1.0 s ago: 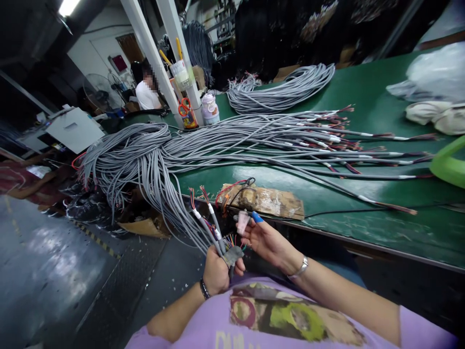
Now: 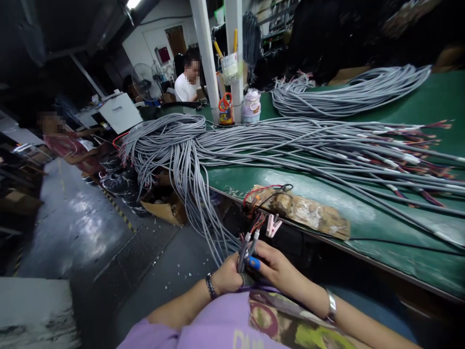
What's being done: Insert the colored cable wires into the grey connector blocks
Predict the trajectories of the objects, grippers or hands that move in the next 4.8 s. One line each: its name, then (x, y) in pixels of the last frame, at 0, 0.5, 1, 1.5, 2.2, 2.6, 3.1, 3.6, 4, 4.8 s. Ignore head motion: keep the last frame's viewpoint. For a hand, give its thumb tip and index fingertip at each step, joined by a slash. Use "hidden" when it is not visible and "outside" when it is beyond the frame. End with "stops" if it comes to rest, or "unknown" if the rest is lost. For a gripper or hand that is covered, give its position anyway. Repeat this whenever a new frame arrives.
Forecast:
bunch of grey cables with colored wire ends: (242, 258) (186, 251) (222, 235) (233, 241) (245, 246) (244, 243) (246, 243) (239, 239) (245, 243) (243, 234)
left hand: (266, 286)/(265, 264) (205, 249)/(212, 252) (244, 234)/(246, 235) (257, 245)/(252, 256) (270, 258)/(265, 266) (266, 249)/(265, 261) (270, 251)/(263, 258) (264, 246)/(258, 253) (271, 250)/(263, 260) (267, 250)/(259, 253)
right hand: (249, 260)/(245, 262) (261, 263)/(258, 274) (253, 268)/(255, 281) (261, 257)/(257, 256) (261, 249)/(262, 255) (265, 242)/(269, 250) (268, 244)/(269, 250) (271, 245)/(271, 252) (263, 241)/(265, 249) (283, 218)/(271, 231)

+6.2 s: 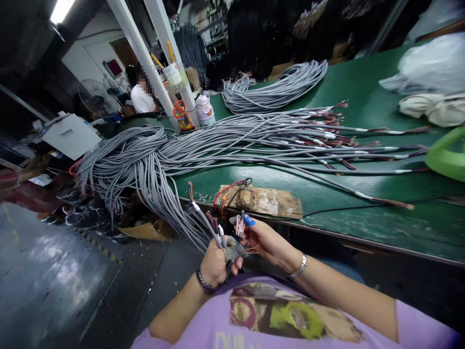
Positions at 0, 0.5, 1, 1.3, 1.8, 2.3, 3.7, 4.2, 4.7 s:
bunch of grey cables with colored wire ends: (219, 240) (221, 240) (215, 247) (218, 244) (219, 243) (211, 250) (216, 246) (212, 256) (226, 252)
left hand: (245, 246)/(238, 251) (249, 246)/(242, 252) (244, 249)/(238, 257) (244, 244)/(239, 252) (246, 243)/(240, 252) (234, 246)/(232, 255) (239, 240)/(238, 253) (234, 250)/(233, 263) (252, 261)/(247, 274)
right hand: (244, 216)/(239, 227) (245, 214)/(238, 223) (244, 218)/(240, 228) (245, 217)/(241, 228) (245, 214)/(237, 223) (244, 216)/(236, 224) (244, 217)/(237, 221) (243, 226)/(239, 242) (240, 251)/(246, 255)

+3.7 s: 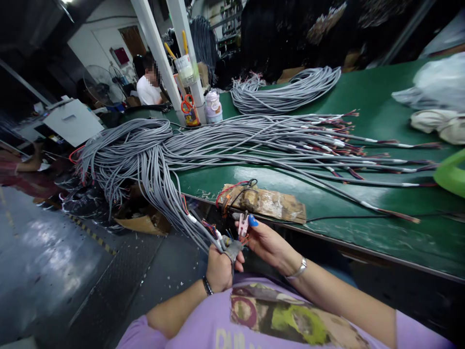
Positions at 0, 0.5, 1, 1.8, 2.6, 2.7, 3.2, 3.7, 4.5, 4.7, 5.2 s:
bunch of grey cables with colored wire ends: (217, 243) (213, 253) (227, 250) (215, 249) (211, 248) (211, 248) (213, 246) (220, 242) (218, 247) (218, 248) (221, 240)
left hand: (241, 240)/(239, 252) (235, 249)/(232, 261) (253, 261)/(246, 273) (239, 249)/(240, 263) (229, 242)/(230, 250) (229, 242)/(229, 249) (236, 245)/(234, 252) (244, 242)/(241, 249) (247, 250)/(242, 257) (244, 249)/(241, 256) (245, 242)/(242, 249)
right hand: (248, 217)/(240, 220) (246, 225)/(240, 241) (242, 251)/(247, 255) (233, 243)/(239, 250) (235, 242)/(237, 248) (236, 243)/(237, 248) (252, 220)/(244, 232) (251, 216)/(242, 226) stops

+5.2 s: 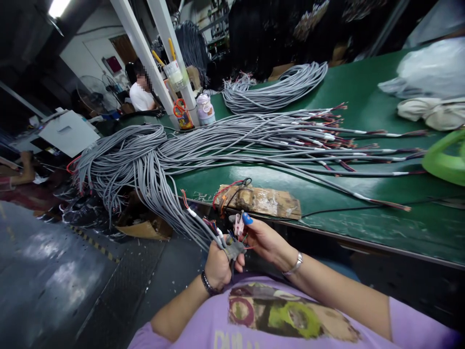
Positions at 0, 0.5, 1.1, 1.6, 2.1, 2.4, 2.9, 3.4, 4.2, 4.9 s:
bunch of grey cables with colored wire ends: (219, 241) (215, 250) (217, 243) (211, 251) (215, 244) (216, 244) (209, 250) (214, 244) (209, 253) (215, 246)
left hand: (242, 242)/(240, 249) (240, 250)/(238, 257) (241, 241)/(239, 250) (235, 247)/(234, 256) (237, 240)/(237, 250) (239, 240)/(238, 249) (232, 245)/(231, 254) (235, 240)/(237, 250) (230, 247)/(232, 259) (236, 243)/(237, 254)
right hand: (243, 215)/(239, 224) (243, 214)/(235, 224) (244, 214)/(238, 222) (243, 213)/(234, 222) (244, 216)/(236, 223) (244, 215)/(236, 221) (242, 216)/(237, 223) (244, 215)/(239, 219) (246, 223)/(242, 234) (245, 240)/(243, 241)

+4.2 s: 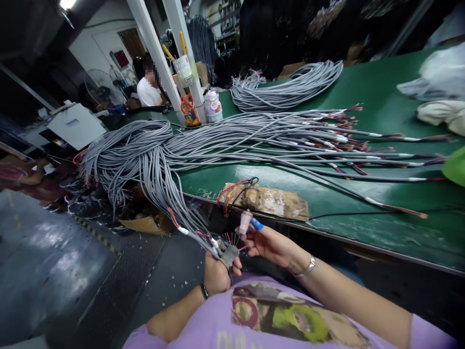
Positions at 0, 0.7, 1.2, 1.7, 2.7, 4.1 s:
bunch of grey cables with colored wire ends: (213, 250) (219, 243) (225, 246) (217, 246) (221, 236) (220, 243)
left hand: (235, 245)/(236, 257) (241, 241)/(241, 252) (248, 247)/(247, 263) (238, 242)/(241, 254) (243, 239)/(240, 249) (243, 242)/(242, 250)
right hand: (252, 222)/(246, 233) (250, 239)/(248, 240) (236, 239)/(242, 243) (238, 238)/(239, 245) (252, 211)/(241, 221) (251, 213)/(241, 221)

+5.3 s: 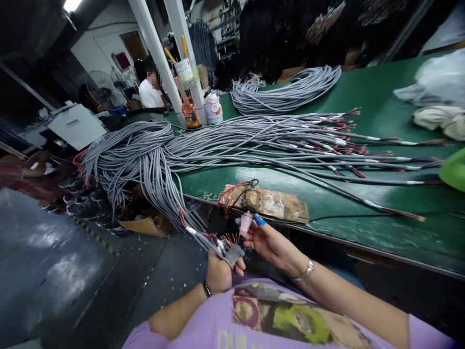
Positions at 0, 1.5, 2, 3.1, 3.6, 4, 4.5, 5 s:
bunch of grey cables with colored wire ends: (217, 248) (216, 249) (218, 245) (193, 241) (216, 246) (217, 243) (230, 249) (222, 245)
left hand: (238, 243)/(239, 252) (237, 243)/(239, 252) (240, 244)/(245, 251) (208, 234)/(217, 244) (236, 244)/(240, 247) (240, 244)/(234, 252) (253, 257)/(248, 256) (239, 244)/(236, 251)
right hand: (253, 216)/(246, 224) (253, 215)/(249, 226) (259, 239)/(261, 247) (242, 261)/(239, 257) (237, 262)/(237, 265) (239, 258)/(239, 261) (241, 247)/(243, 250) (243, 246)/(245, 251)

